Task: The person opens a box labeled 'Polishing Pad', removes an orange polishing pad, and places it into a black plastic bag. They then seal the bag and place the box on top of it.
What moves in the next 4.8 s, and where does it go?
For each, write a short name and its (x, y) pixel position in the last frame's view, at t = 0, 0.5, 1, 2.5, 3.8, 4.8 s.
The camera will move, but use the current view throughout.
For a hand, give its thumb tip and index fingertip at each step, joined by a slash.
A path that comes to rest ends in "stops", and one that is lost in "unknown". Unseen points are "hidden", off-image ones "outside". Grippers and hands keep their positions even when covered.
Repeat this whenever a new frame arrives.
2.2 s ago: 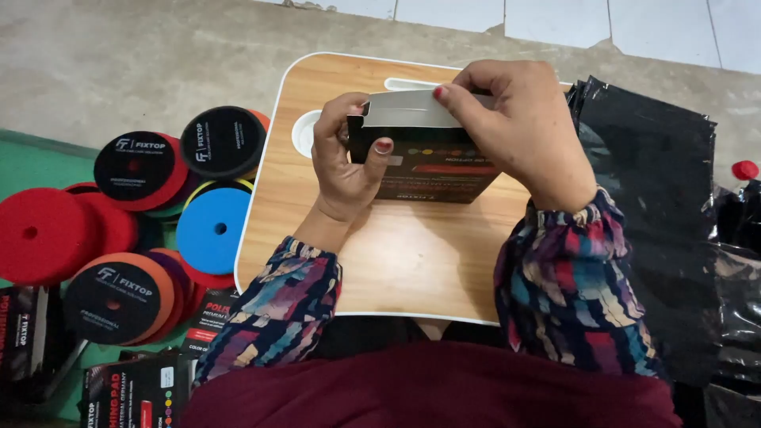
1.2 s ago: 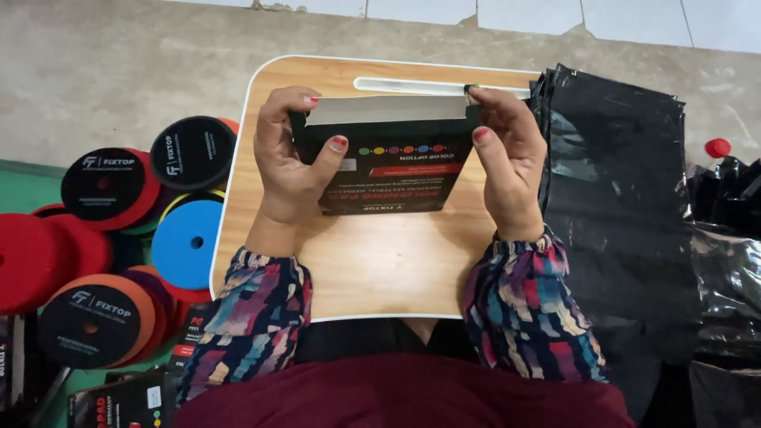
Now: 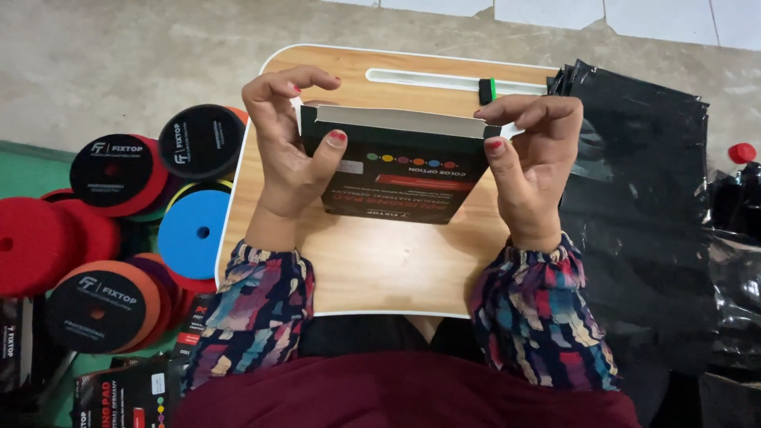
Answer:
black polishing pad box: (395, 164) (395, 163) (395, 164) (396, 163) (439, 161) (440, 170)
left hand: (337, 126)/(293, 96) (331, 124)/(303, 96) (332, 129)/(312, 101) (334, 133)/(310, 124) (442, 146)/(452, 116) (461, 124)/(442, 107)
right hand: (498, 138)/(526, 124) (494, 132)/(526, 123) (499, 131)/(458, 136) (437, 73)/(461, 93) (480, 146)/(518, 104) (481, 143)/(487, 128)

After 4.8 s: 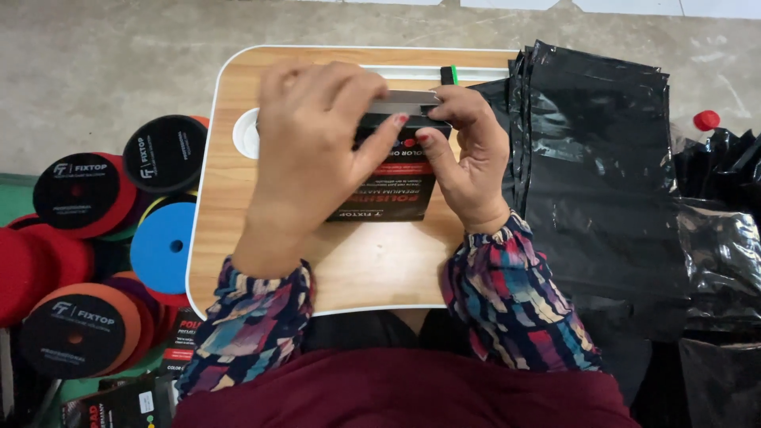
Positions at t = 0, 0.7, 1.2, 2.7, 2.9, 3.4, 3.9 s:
black polishing pad box: (390, 160) (362, 163) (369, 171) (365, 176) (365, 175) (341, 151) (311, 116)
left hand: (402, 111)/(381, 95) (317, 139)/(297, 117) (326, 165)/(312, 150) (336, 181)/(298, 163) (320, 173)/(294, 165) (279, 130)/(249, 107) (254, 106)/(228, 93)
right hand: (430, 129)/(436, 114) (435, 128)/(435, 109) (418, 138)/(413, 106) (422, 140)/(412, 131) (423, 133)/(412, 131) (399, 143)/(412, 92) (389, 135)/(385, 103)

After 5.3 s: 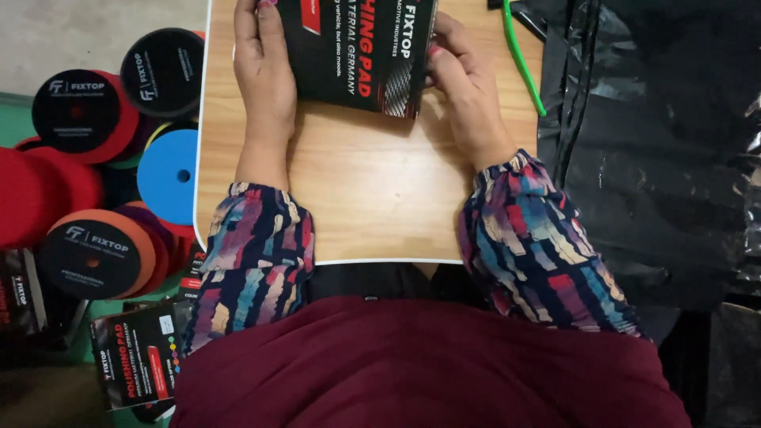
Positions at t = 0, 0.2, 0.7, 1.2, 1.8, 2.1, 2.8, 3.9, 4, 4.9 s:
black polishing pad box: (354, 42) (354, 43) (357, 46) (355, 42) (351, 38) (349, 37) (353, 47) (331, 29) (334, 32) (381, 8)
left hand: (264, 17)/outside (273, 20)/outside (278, 18)/outside (276, 17)/outside (261, 14)/outside (258, 15)/outside (271, 19)/outside (255, 8)/outside (254, 7)/outside (370, 61)/outside
right hand: (434, 47)/(416, 14) (428, 57)/(417, 22) (426, 63)/(418, 21) (414, 56)/(418, 15) (432, 37)/(413, 13) (437, 37)/(410, 29) (445, 22)/(432, 18) (421, 58)/outside (436, 50)/outside (451, 53)/outside

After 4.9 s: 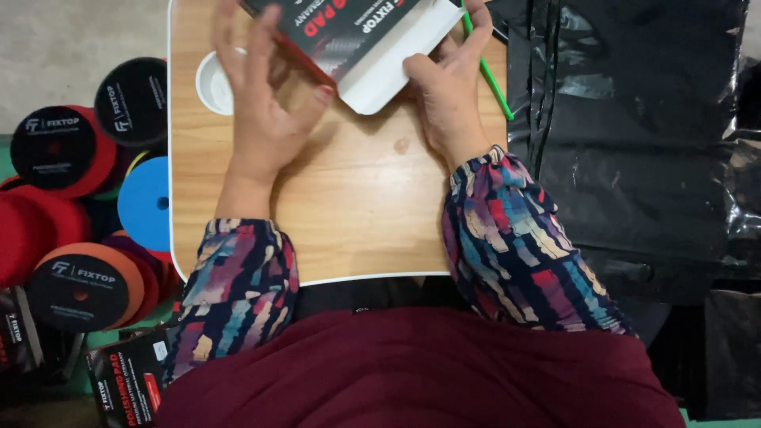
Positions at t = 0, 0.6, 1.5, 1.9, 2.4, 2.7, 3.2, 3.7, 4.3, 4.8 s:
black polishing pad box: (345, 26) (344, 35) (341, 34) (356, 45) (365, 50) (365, 54) (384, 70) stops
orange polishing pad with black backing: (82, 289) (82, 289) (82, 289) (82, 289) (82, 289) (82, 289) (85, 290) (101, 278) (21, 271) (285, 7)
green toothbrush: (485, 65) (485, 65) (485, 65) (485, 65) (485, 65) (485, 65) (485, 65) (485, 65) (485, 65) (465, 44)
left hand: (332, 82)/(277, 14) (299, 91)/(280, 20) (300, 80)/(283, 36) (302, 103)/(300, 49) (320, 92)/(285, 44) (286, 97)/(268, 67) (42, 301)/outside (86, 314)/(49, 319) outside (199, 40)/(216, 2)
right hand: (414, 67)/(462, 2) (412, 71)/(424, 34) (429, 65)/(422, 40) (403, 61)/(406, 58) (361, 93)/(369, 79) (346, 111)/(362, 97) (78, 358)/(52, 337) (94, 328)/(105, 269) (60, 377)/(43, 297) (470, 70)/(480, 58)

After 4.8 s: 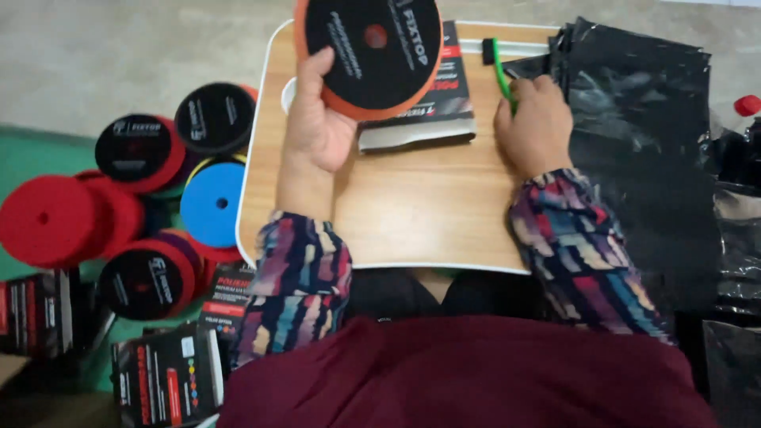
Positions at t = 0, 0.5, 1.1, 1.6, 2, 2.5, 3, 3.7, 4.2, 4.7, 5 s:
orange polishing pad with black backing: (371, 42) (397, 57) (405, 64) (410, 67) (403, 62) (377, 45) (366, 39) (442, 76) (460, 73) (432, 72) (421, 66)
green toothbrush: (503, 81) (458, 72) (485, 52) (486, 49) (495, 33) (490, 41) (492, 44) (530, 47) (551, 39) (539, 37) (451, 73)
left hand: (324, 53)/(334, 30) (349, 53)/(376, 37) (363, 61)/(386, 44) (368, 63)/(390, 47) (361, 64)/(385, 47) (334, 55)/(358, 32) (323, 53)/(346, 26) (455, 139)/(461, 89) (435, 95)/(395, 29) (404, 84)/(395, 50) (399, 81)/(390, 45)
right hand: (506, 101)/(513, 93) (485, 108)/(477, 84) (510, 91)/(496, 63) (510, 92)/(498, 58) (517, 85)/(503, 56) (514, 87)/(496, 61) (516, 85)/(497, 61) (532, 62)/(507, 55) (535, 65)/(527, 59) (533, 69)/(522, 47) (489, 103)/(477, 77)

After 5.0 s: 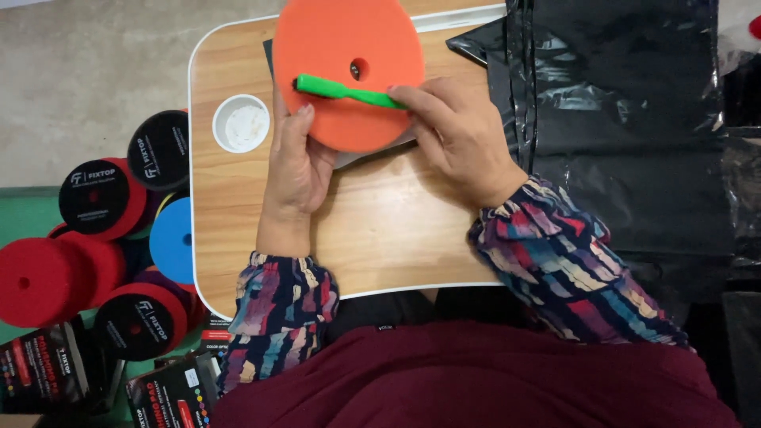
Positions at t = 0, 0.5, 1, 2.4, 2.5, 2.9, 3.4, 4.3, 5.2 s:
orange polishing pad with black backing: (352, 69) (360, 72) (327, 54) (343, 69) (355, 80) (349, 103) (359, 109) (373, 103) (365, 76)
green toothbrush: (359, 94) (382, 56) (367, 78) (457, 112) stops
left hand: (312, 105)/(299, 60) (322, 108)/(302, 58) (289, 96)/(273, 49) (287, 89)/(278, 46) (299, 92)/(274, 46) (321, 197)/(298, 148) (333, 226)/(317, 187) (341, 226)/(323, 184) (331, 226)/(322, 181)
right hand: (421, 113)/(398, 87) (444, 93)/(414, 62) (431, 98)/(399, 78) (424, 117)/(427, 41) (419, 131)/(397, 68) (412, 147)/(382, 106) (395, 145)/(388, 100) (400, 145)/(396, 98) (407, 118)/(399, 79)

